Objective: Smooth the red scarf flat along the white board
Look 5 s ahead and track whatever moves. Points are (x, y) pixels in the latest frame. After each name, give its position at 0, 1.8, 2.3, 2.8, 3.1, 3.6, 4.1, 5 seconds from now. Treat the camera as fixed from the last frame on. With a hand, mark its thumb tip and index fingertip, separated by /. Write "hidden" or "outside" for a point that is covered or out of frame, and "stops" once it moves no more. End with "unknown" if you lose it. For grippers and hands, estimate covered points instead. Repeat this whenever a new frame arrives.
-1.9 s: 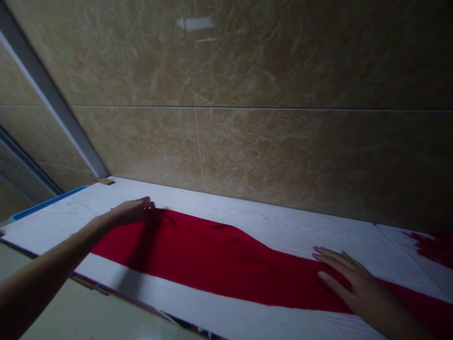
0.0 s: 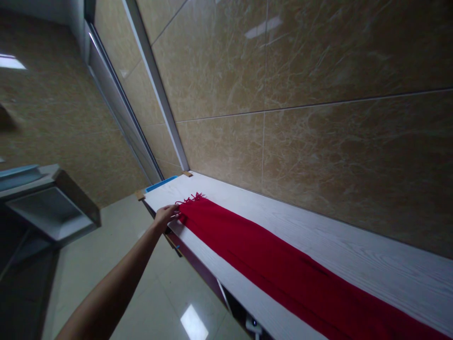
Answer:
long red fringed scarf: (294, 279) (285, 276) (298, 287) (333, 307) (341, 313) (347, 319) (344, 321) (365, 334)
left hand: (180, 205)/(179, 208) (176, 215)/(174, 218) (176, 214)/(173, 213) (224, 250)/(226, 252) (245, 268)/(245, 271) (241, 263)/(241, 262) (237, 276)/(239, 274) (277, 272)/(284, 266)

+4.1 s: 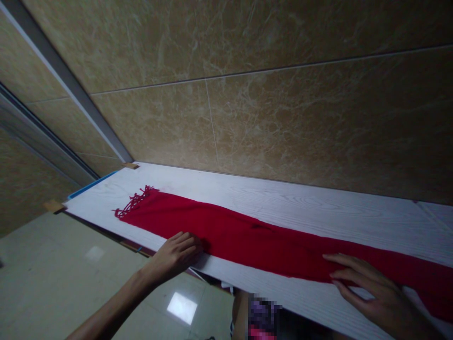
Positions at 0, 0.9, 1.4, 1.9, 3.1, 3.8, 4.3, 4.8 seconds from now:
long red fringed scarf: (283, 251) (295, 253) (280, 252) (267, 248) (257, 235) (263, 233) (256, 230) (262, 227)
left hand: (200, 253)/(203, 251) (235, 236)/(241, 229) (190, 206)/(195, 204) (155, 197)/(161, 196) (151, 186)/(159, 179) (174, 176)/(176, 172) (144, 189)/(144, 184) (176, 206)/(181, 206)
right hand: (336, 278)/(330, 278) (365, 246)/(350, 240) (346, 248)/(331, 230) (343, 240)/(337, 244) unknown

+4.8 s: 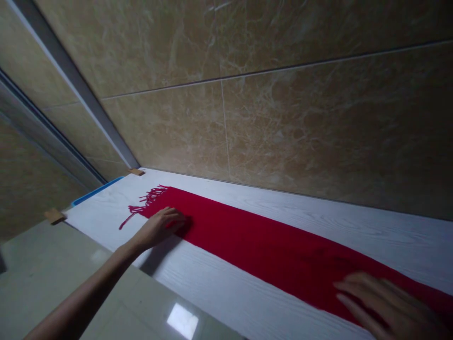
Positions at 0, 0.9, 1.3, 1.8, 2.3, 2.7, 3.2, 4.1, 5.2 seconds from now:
long red fringed scarf: (290, 258) (296, 262) (294, 263) (294, 264) (293, 264) (295, 268) (295, 269) (281, 257) (274, 252)
left hand: (182, 221)/(188, 221) (186, 239)/(191, 239) (194, 245)/(201, 238) (189, 243)/(195, 239) (189, 246)/(195, 243) (189, 246)/(192, 248) (221, 205)/(226, 197) (213, 223)/(215, 207) (141, 212)/(141, 212)
right hand: (364, 310)/(331, 301) (342, 310)/(321, 308) (340, 310)/(324, 311) (336, 306)/(322, 305) (339, 317)/(320, 307) (340, 324)/(327, 322) (257, 231)/(257, 211) (238, 255)/(242, 227) (239, 256)/(243, 230)

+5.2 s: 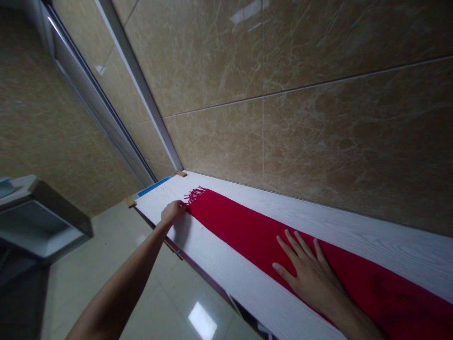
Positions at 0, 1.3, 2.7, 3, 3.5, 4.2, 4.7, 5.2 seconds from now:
long red fringed scarf: (311, 269) (320, 275) (323, 277) (323, 277) (327, 278) (325, 280) stops

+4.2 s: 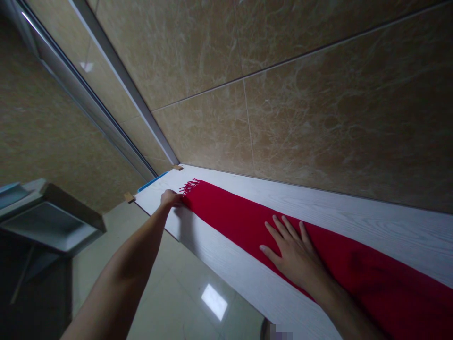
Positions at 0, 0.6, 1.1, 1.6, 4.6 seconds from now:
long red fringed scarf: (311, 259) (312, 259) (309, 258) (305, 257) (301, 265)
left hand: (183, 194)/(181, 198) (178, 186)/(179, 189) (180, 191)/(179, 196) (178, 197)/(177, 202) (177, 202)/(182, 201)

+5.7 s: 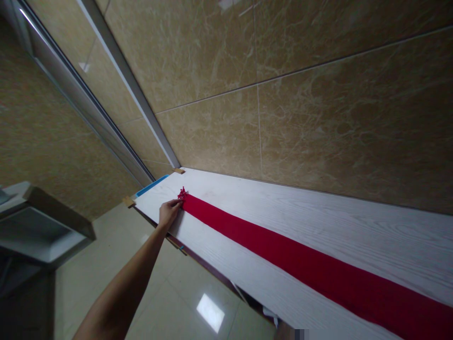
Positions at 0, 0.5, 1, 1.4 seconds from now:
long red fringed scarf: (304, 264) (321, 272) (365, 298) (352, 291)
left hand: (182, 202)/(184, 201) (202, 203)/(203, 194) unknown

